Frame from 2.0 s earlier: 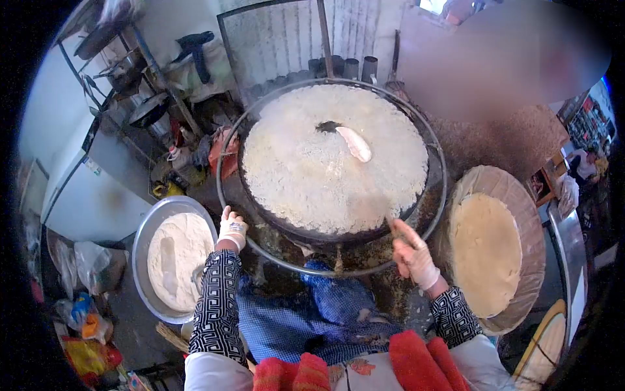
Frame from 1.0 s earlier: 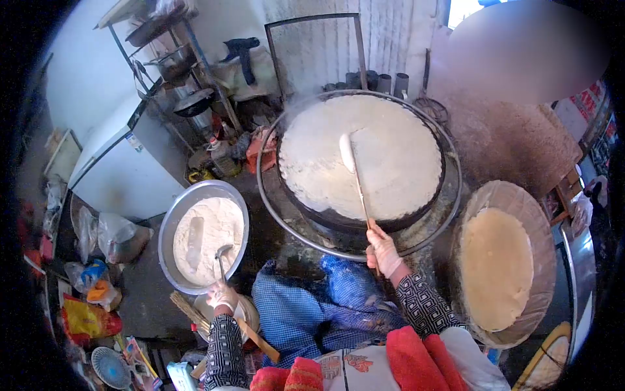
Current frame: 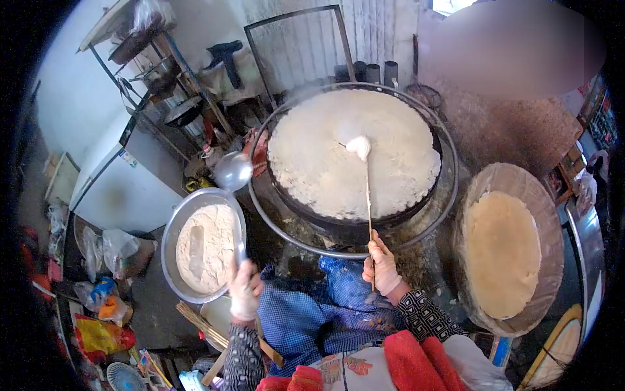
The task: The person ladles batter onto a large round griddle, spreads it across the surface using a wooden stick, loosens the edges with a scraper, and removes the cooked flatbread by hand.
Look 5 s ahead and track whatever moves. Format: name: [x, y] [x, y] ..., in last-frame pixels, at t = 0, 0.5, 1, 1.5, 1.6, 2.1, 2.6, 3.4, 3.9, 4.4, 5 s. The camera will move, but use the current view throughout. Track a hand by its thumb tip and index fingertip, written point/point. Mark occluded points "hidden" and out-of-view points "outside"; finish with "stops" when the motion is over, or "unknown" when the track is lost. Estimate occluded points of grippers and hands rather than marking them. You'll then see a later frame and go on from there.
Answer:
thin wooden spreading stick: [370, 215] [353, 202] [381, 175] [320, 195] [383, 180] [331, 197] [355, 195] [384, 178] [349, 204] [393, 182] [386, 180]
metal ladle with blue handle: [237, 210] [328, 177] [289, 188] [217, 260] [226, 272] stops
small lump of white dough: [359, 148] [335, 144] [285, 159] hidden hidden hidden hidden hidden hidden hidden hidden
left hand: [246, 264]/[238, 250] [351, 218]/[340, 209] [287, 223]/[291, 220] [219, 287]/[224, 288] [226, 293]/[226, 294] [253, 243]/[245, 222] [296, 241]/[294, 240] [333, 259]/[329, 249] [367, 265]/[364, 253] [328, 259]/[323, 249] [333, 257]/[330, 252]
right hand: [371, 243]/[371, 232] [362, 243]/[361, 229] [396, 222]/[395, 212] [351, 243]/[351, 230] [388, 225]/[391, 212] [363, 257]/[363, 241] [380, 247]/[379, 232] [405, 228]/[402, 213] [394, 246]/[386, 224] [413, 234]/[412, 221] [430, 226]/[423, 207]

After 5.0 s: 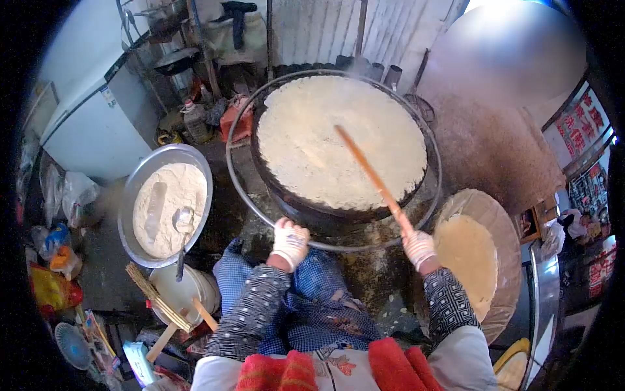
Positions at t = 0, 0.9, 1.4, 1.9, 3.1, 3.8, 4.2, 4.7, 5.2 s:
thin wooden spreading stick: [373, 178] [406, 188] [237, 266] [199, 309] [202, 322] stops
wide flat wooden paddle: [205, 314] [205, 314] [205, 314] [205, 314] [268, 242] [378, 222] [277, 212] [401, 233] [303, 212]
left hand: [303, 244]/[301, 238] [238, 184]/[238, 186] [342, 294]/[339, 282] [317, 327]/[314, 309] [295, 305]/[285, 288] [373, 227]/[380, 188] [271, 209]/[264, 171] [395, 233]/[410, 201] [298, 207]/[294, 165]
right hand: [405, 233]/[403, 213] [407, 245]/[417, 224] [297, 327]/[292, 324] [208, 331]/[205, 321] [328, 330]/[329, 323] [386, 292]/[386, 277] [319, 268]/[318, 248] [387, 302]/[391, 293] [345, 277]/[346, 256]

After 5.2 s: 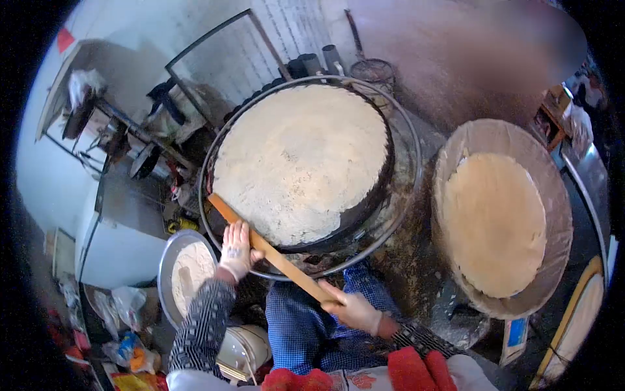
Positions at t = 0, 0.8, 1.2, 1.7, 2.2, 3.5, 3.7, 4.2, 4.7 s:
wide flat wooden paddle: [273, 256] [279, 232] [338, 230] [328, 205] [267, 252] [370, 239] [339, 230] [266, 262] [361, 228]
left hand: [269, 252]/[247, 218] [273, 230]/[258, 197] [332, 245]/[318, 194] [321, 199]/[311, 166] [262, 252]/[242, 222] [358, 236]/[347, 190] [334, 225]/[321, 189] [258, 258]/[237, 231] [353, 218]/[349, 176]
right hand: [327, 307]/[325, 283] [317, 296]/[318, 275] [374, 323]/[383, 299] [358, 274]/[357, 260] [314, 315]/[312, 292] [390, 327]/[395, 307] [380, 307]/[377, 290] [324, 321]/[321, 300] [368, 317]/[381, 295]

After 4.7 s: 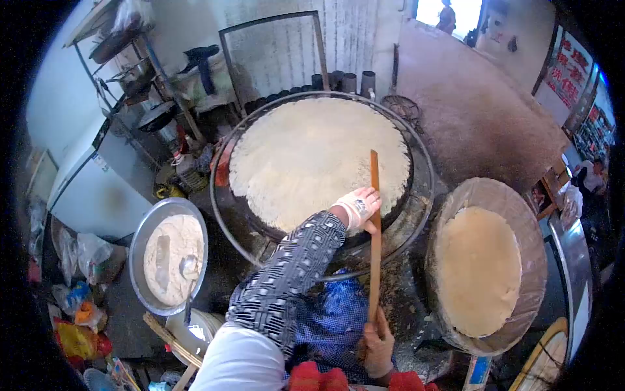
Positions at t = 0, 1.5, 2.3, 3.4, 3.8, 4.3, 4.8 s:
wide flat wooden paddle: [376, 242] [328, 253] [356, 187] [312, 234] [315, 236] [286, 276] [222, 361]
large round rotating griddle with ring rail: [321, 176] [321, 176] [301, 182] [317, 176] stops
left hand: [372, 231]/[377, 194] [322, 255]/[314, 217] [264, 281]/[256, 273] [301, 235]/[292, 198] [244, 258]/[236, 240] [347, 320]/[342, 302] [321, 317]/[313, 307]
right hand: [369, 325]/[381, 307] [366, 337]/[363, 323] [378, 259]/[389, 241] [345, 306]/[349, 286] [356, 315]/[362, 293] [324, 342]/[319, 324] outside/[176, 375]

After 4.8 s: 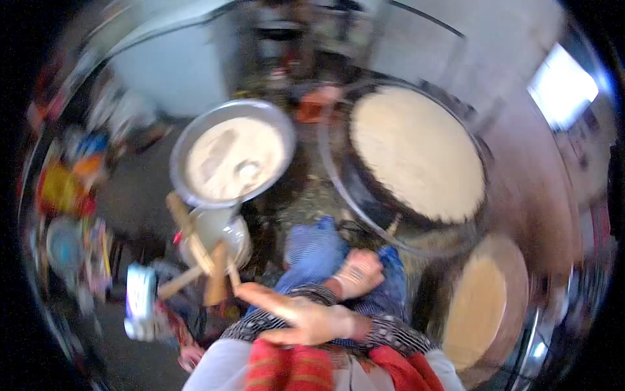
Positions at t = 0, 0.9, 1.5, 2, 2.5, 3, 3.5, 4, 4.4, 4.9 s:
blue scraper: hidden hidden [468, 316] [395, 176] [397, 158] [392, 154] [387, 163] [389, 162] [387, 162] [377, 162]
large round rotating griddle with ring rail: [410, 164] [410, 164] [410, 164] [410, 164] [410, 164] [385, 151] [400, 155] stops

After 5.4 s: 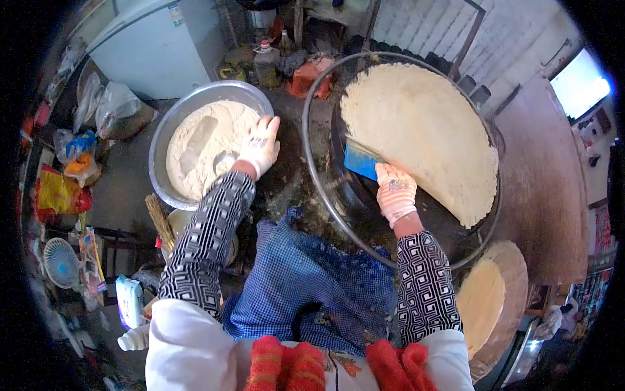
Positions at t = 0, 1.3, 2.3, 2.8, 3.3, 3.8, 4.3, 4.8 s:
blue scraper: [363, 161] [372, 159] [389, 154] [381, 158] [393, 157] [425, 246] [441, 320] outside
large thin round flatbread: [420, 137] [433, 142] [443, 159] [452, 154] [452, 180] [435, 202] [467, 232] [467, 232]
left hand: [276, 143]/[278, 119] [305, 268]/[291, 244] [272, 176]/[265, 152] [376, 326]/[379, 310] [288, 278]/[281, 250] [279, 283]/[273, 257] [291, 289]/[285, 264] [305, 280]/[307, 257]
right hand: [384, 180]/[380, 165] [390, 178]/[390, 168] [403, 174]/[405, 166] [396, 177]/[398, 165] [410, 168]/[415, 160] [428, 185]/[430, 183] [430, 338]/[439, 332] outside

